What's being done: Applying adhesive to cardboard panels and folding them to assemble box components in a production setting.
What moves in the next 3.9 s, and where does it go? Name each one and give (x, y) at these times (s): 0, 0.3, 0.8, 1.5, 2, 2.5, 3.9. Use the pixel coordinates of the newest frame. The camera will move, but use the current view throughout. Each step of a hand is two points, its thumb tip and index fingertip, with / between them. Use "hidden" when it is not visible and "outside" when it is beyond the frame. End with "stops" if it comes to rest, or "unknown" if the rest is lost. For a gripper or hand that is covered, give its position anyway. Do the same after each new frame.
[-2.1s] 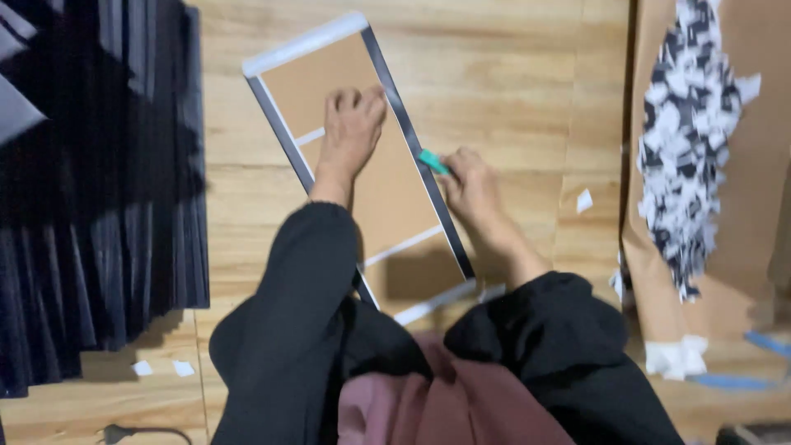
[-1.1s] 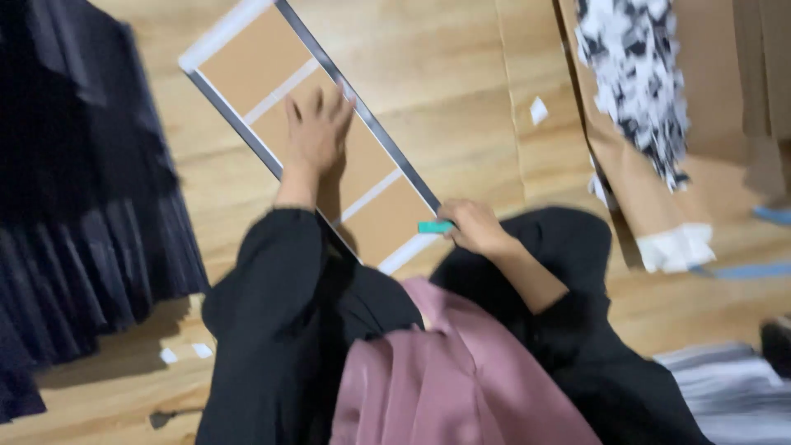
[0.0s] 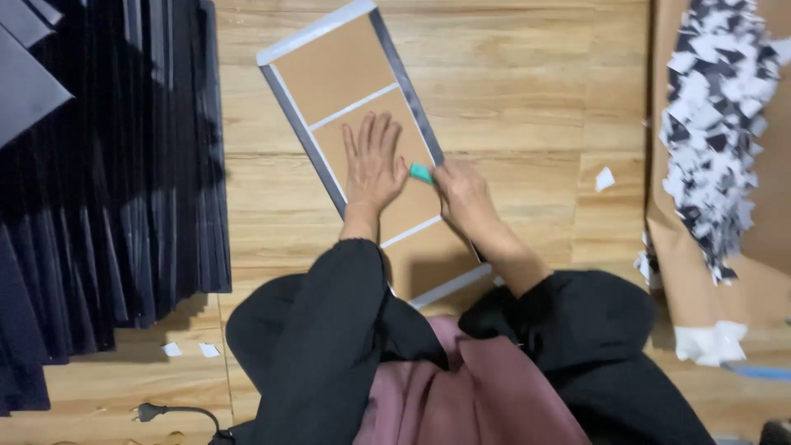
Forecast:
black-wrapped three-section cardboard panel: (373, 158) (381, 166) (384, 171) (435, 195) (402, 196) (386, 206) (370, 208)
green plastic creasing tool: (428, 177) (476, 260) (507, 242) (574, 239) (574, 239) (574, 239) (497, 251)
left hand: (403, 160)/(398, 125) (414, 179)/(425, 129) (437, 205)/(454, 190) (450, 147)/(427, 128) (431, 167)/(433, 148) (454, 217)/(511, 186) (486, 215)/(496, 188)
right hand: (440, 185)/(435, 179) (476, 269)/(481, 251) (508, 258)/(521, 236) (498, 244)/(505, 221) (504, 228)/(531, 207) (505, 229)/(508, 206) (499, 255)/(499, 245)

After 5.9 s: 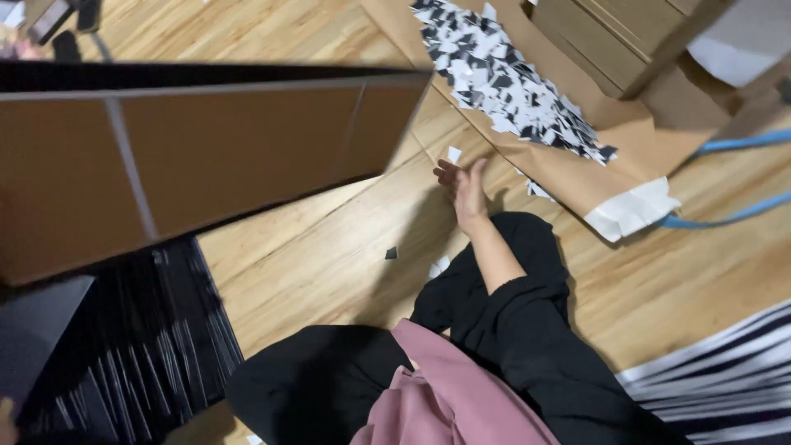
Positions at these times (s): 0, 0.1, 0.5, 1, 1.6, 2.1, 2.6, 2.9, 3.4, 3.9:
black-wrapped three-section cardboard panel: hidden (243, 167) (325, 245) (308, 248) (303, 249) (304, 248) (302, 246) (306, 247) (307, 257) (315, 260)
green plastic creasing tool: hidden hidden (467, 204) (467, 204) (380, 170) (379, 202) (390, 202) (330, 157) (393, 228) (433, 226)
right hand: (485, 159)/(441, 160) (485, 154)/(436, 161) (404, 225)/(409, 206) (394, 218)/(385, 194) (386, 181)/(383, 165) (395, 208)/(393, 202) (404, 215)/(400, 203) (355, 168)/(347, 161) (419, 237)/(412, 223) (407, 221)/(411, 198)

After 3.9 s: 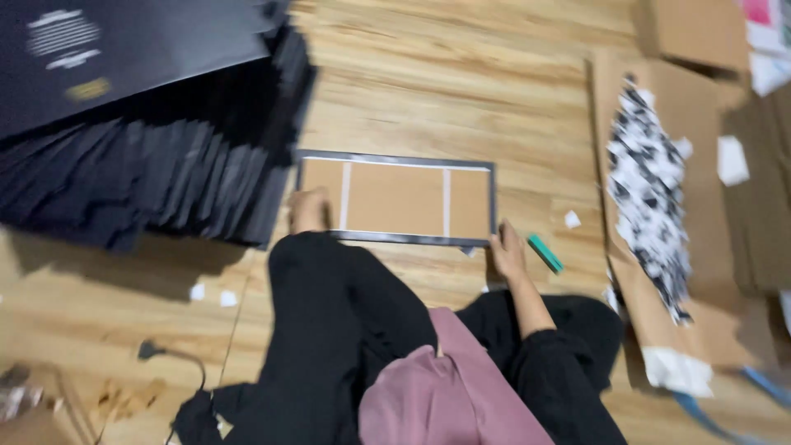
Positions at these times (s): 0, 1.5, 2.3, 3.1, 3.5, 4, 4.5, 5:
black-wrapped three-section cardboard panel: (395, 199) (424, 194) (431, 182) (435, 189) (444, 191) (430, 201) (429, 201) (423, 203)
left hand: (322, 189)/(290, 195) (306, 180)/(301, 161) (313, 169)/(304, 154) (328, 190)/(326, 178) (330, 188)/(323, 168) (320, 185)/(314, 176) (317, 178)/(308, 164) (312, 184)/(327, 179)
right hand: (494, 234)/(506, 220) (514, 248)/(516, 243) (551, 231)/(550, 231) (519, 247)/(531, 239) (529, 248)/(541, 246) (520, 247)/(528, 246) (522, 243)/(531, 241) (513, 243)/(514, 236)

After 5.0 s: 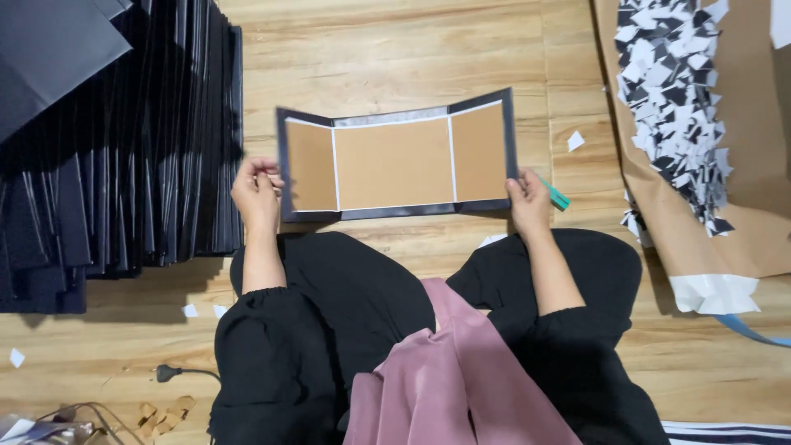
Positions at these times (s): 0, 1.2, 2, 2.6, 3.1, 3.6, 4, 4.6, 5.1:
black-wrapped three-section cardboard panel: (394, 163) (394, 164) (392, 160) (395, 161) (413, 139) (459, 144) (455, 145) (454, 146) (457, 139)
green plastic creasing tool: (554, 194) (507, 83) (537, 194) (526, 190) (540, 126) (500, 165) (472, 173) (517, 132) (566, 102)
left hand: (263, 175)/(275, 166) (474, 202)/(472, 166) (398, 179)/(389, 141) (351, 206)/(326, 137) (382, 199)/(344, 149) (422, 214)/(390, 157) stops
right hand: (510, 182)/(510, 173) (510, 119)/(508, 101) (540, 214)/(543, 193) (520, 204)/(535, 196) (512, 137)/(524, 137) (495, 199)/(480, 178) (479, 201)/(472, 187) (530, 163)/(524, 146) (563, 141)/(564, 120)

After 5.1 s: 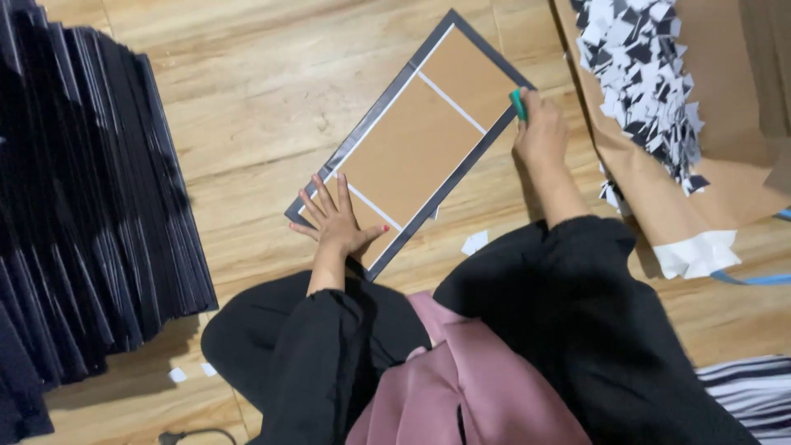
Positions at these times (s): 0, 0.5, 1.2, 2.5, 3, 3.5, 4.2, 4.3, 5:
black-wrapped three-section cardboard panel: (412, 146) (410, 149) (403, 149) (405, 135) (335, 145) (345, 158) (335, 148) stops
green plastic creasing tool: (519, 106) (462, 163) (361, 274) (531, 102) (416, 245) (445, 228) (341, 54) (327, 31) (418, 220)
left hand: (388, 231)/(340, 177) (387, 232)/(340, 177) (363, 200)/(337, 179) (343, 191)/(298, 199) (405, 198)/(369, 159) (400, 244)/(390, 201) (397, 197)/(372, 161) (398, 197)/(371, 160) (386, 192)/(373, 164)
right hand: (522, 127)/(520, 105) (469, 183)/(467, 160) (381, 281)/(369, 258) (527, 118)/(537, 106) (418, 262)/(417, 239) (453, 240)/(449, 220) (364, 79)/(352, 54) (353, 58)/(342, 33) (439, 229)/(420, 211)

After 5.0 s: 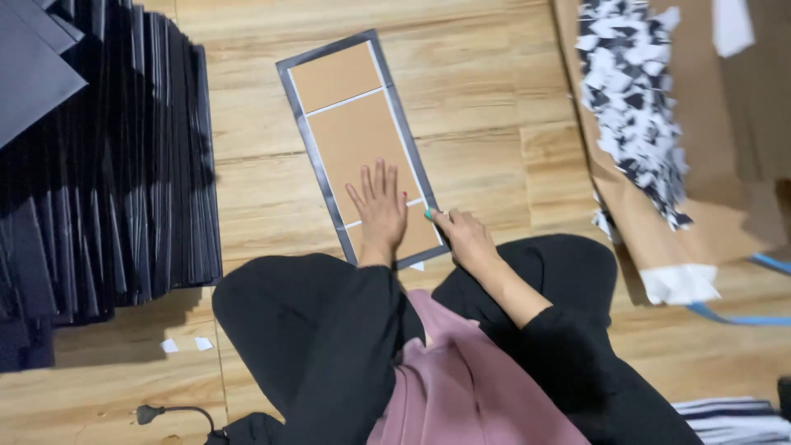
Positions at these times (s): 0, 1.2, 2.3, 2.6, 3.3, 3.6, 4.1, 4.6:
black-wrapped three-section cardboard panel: (362, 151) (344, 225) (381, 175) (355, 155) (355, 169) (351, 165) (349, 160) (361, 170)
green plastic creasing tool: (431, 215) (507, 222) (507, 222) (511, 206) (518, 176) (408, 147) (401, 182) (277, 135)
left hand: (402, 193)/(393, 166) (366, 268)/(361, 240) (334, 200)/(345, 208) (324, 198)/(315, 197) (396, 185)/(379, 157) (397, 187)/(379, 156) (385, 184)/(364, 154) (389, 198)/(383, 176)
right hand: (447, 232)/(431, 213) (442, 267)/(437, 255) (473, 208)/(471, 195) (475, 178)/(476, 161) (507, 186)/(519, 174) (419, 153)/(418, 149) (413, 187)/(412, 183) (305, 150)/(299, 136)

